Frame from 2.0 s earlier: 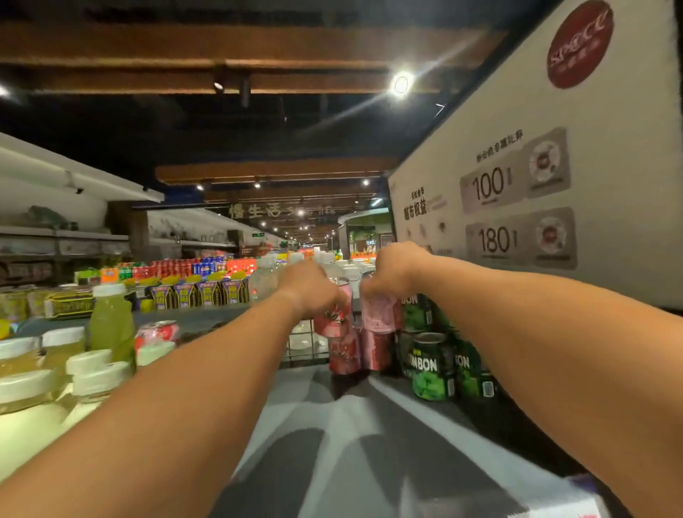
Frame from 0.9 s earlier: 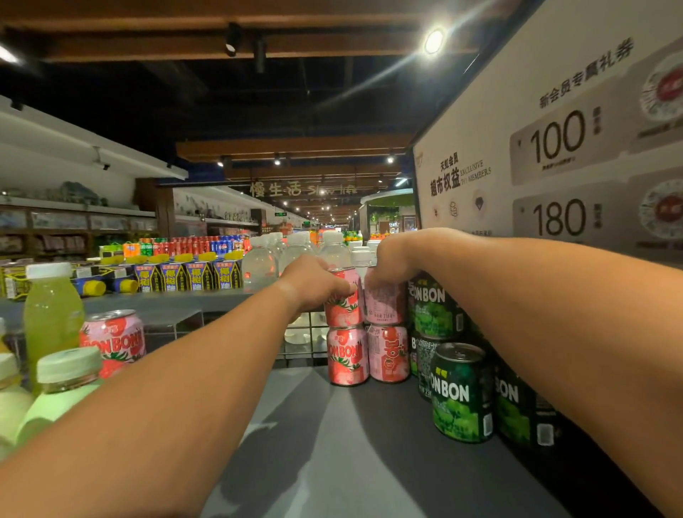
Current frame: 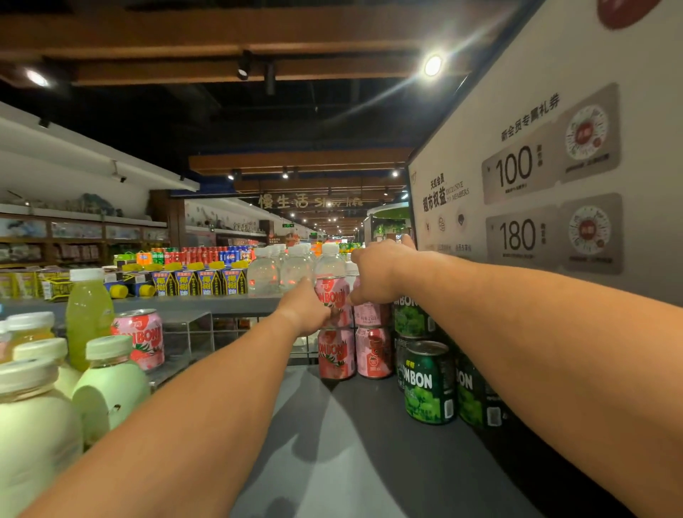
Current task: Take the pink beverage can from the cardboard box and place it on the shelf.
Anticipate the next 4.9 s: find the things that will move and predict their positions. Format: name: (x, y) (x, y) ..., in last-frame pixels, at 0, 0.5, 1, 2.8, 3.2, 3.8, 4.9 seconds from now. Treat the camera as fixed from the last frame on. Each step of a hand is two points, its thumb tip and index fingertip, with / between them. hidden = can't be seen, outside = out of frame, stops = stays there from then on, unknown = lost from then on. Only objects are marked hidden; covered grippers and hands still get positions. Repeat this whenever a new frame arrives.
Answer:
left hand: (330, 313)/(319, 296) (271, 354)/(256, 286) unknown
right hand: (344, 296)/(360, 271) (311, 382)/(332, 332) unknown

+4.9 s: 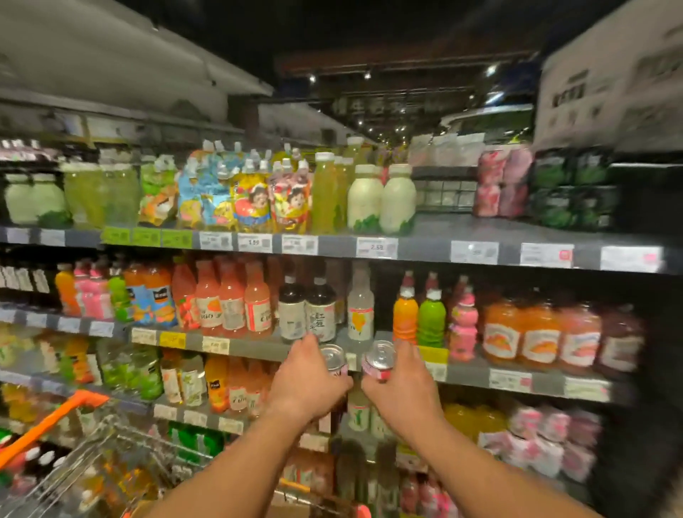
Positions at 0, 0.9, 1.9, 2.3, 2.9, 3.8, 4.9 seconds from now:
pink strawberry drink can: (332, 362) (530, 190) (493, 205) (493, 203) (492, 203) (499, 198) (499, 198)
pink strawberry drink can: (378, 362) (607, 194) (515, 210) (516, 204) stops
left hand: (351, 374)/(321, 349) (548, 183)/(511, 164) (502, 203)/(488, 200) (502, 199)/(484, 197) (494, 209)/(480, 207) (507, 200)/(483, 186) outside
right hand: (368, 374)/(387, 350) (596, 190)/(619, 176) (518, 194)/(520, 189) (523, 187)/(520, 186) (524, 187)/(520, 188) (517, 203)/(523, 193) outside

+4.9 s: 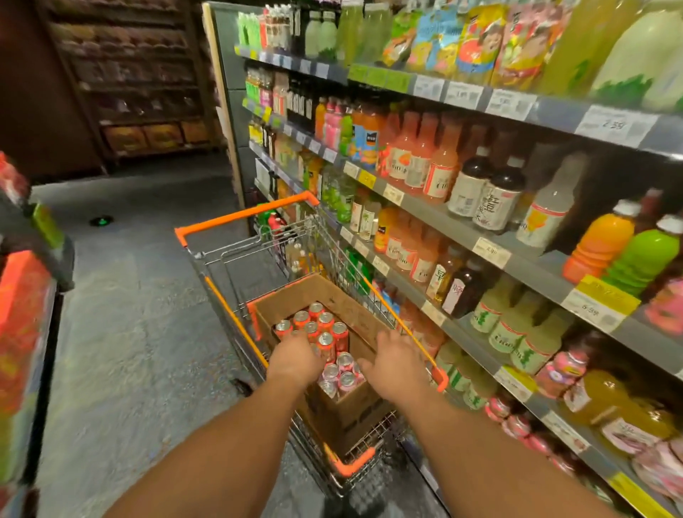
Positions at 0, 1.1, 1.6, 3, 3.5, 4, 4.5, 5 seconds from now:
pink strawberry drink can: hidden hidden hidden (583, 167) outside outside outside outside
pink strawberry drink can: hidden (313, 345) hidden (637, 175) outside outside outside outside
left hand: (321, 350)/(310, 342) (300, 349)/(290, 343) (300, 350)/(294, 351) (617, 165)/(580, 159) outside outside outside outside
right hand: (359, 354)/(378, 339) (321, 359)/(320, 343) (313, 348)/(310, 349) (615, 176)/(669, 148) outside outside outside outside

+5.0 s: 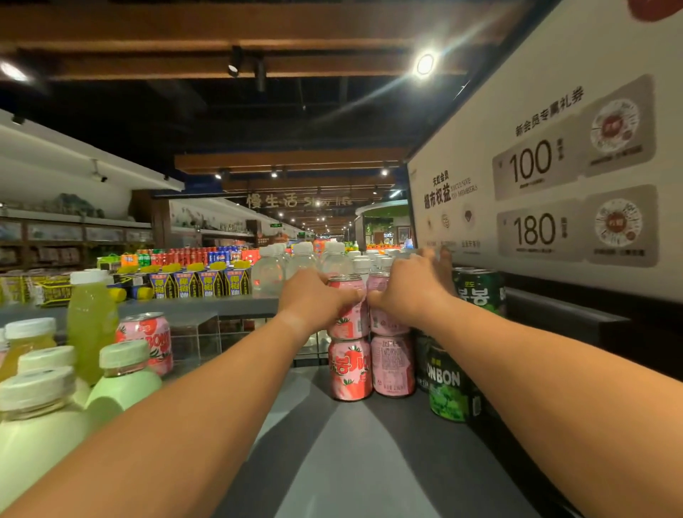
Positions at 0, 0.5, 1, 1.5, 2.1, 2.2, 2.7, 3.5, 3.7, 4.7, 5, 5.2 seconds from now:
left hand: (362, 291)/(341, 296) (357, 321)/(346, 317) (366, 324)/(352, 317) (349, 345)/(300, 320) unknown
right hand: (357, 291)/(395, 294) (364, 292)/(393, 286) (389, 313)/(413, 282) (404, 441)/(431, 397) unknown

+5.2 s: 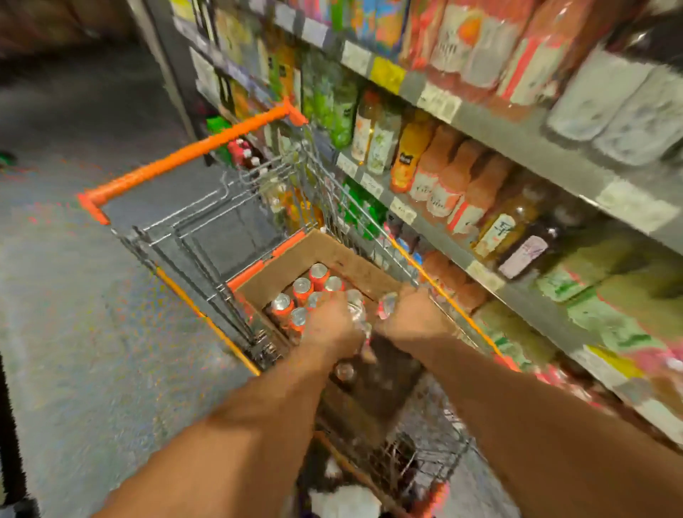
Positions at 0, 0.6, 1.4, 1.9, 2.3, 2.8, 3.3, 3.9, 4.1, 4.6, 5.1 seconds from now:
pink strawberry drink can: (355, 311) outside hidden hidden hidden hidden hidden hidden hidden hidden hidden
pink strawberry drink can: (387, 307) outside hidden hidden hidden hidden hidden hidden hidden hidden hidden
left hand: (361, 319)/(348, 305) outside unknown
right hand: (380, 322)/(399, 305) outside unknown

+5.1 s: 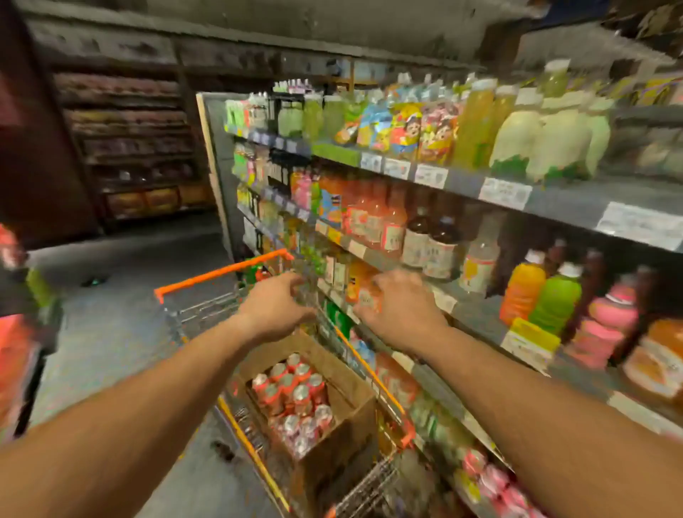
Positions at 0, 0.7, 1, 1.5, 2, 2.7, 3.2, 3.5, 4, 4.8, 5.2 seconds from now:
pink strawberry drink can: hidden hidden (308, 426) (308, 426) (309, 427) (303, 402) (303, 331) (368, 276) (649, 171) outside outside
pink strawberry drink can: hidden (322, 422) (322, 422) (322, 422) (321, 425) (320, 399) (323, 329) (398, 279) outside outside outside
left hand: (318, 314)/(305, 284) (294, 404)/(288, 390) (305, 395)/(302, 394) (309, 432)/(298, 424) (301, 429)/(299, 427) (298, 404)/(300, 400) (310, 340)/(296, 327) (375, 285)/(367, 263) outside/(652, 150) outside outside
right hand: (351, 306)/(372, 286) (308, 400)/(329, 386) (317, 394)/(324, 384) (322, 416)/(325, 408) (324, 427)/(327, 416) (319, 400)/(324, 392) (311, 339)/(334, 326) (381, 283)/(417, 267) outside outside outside

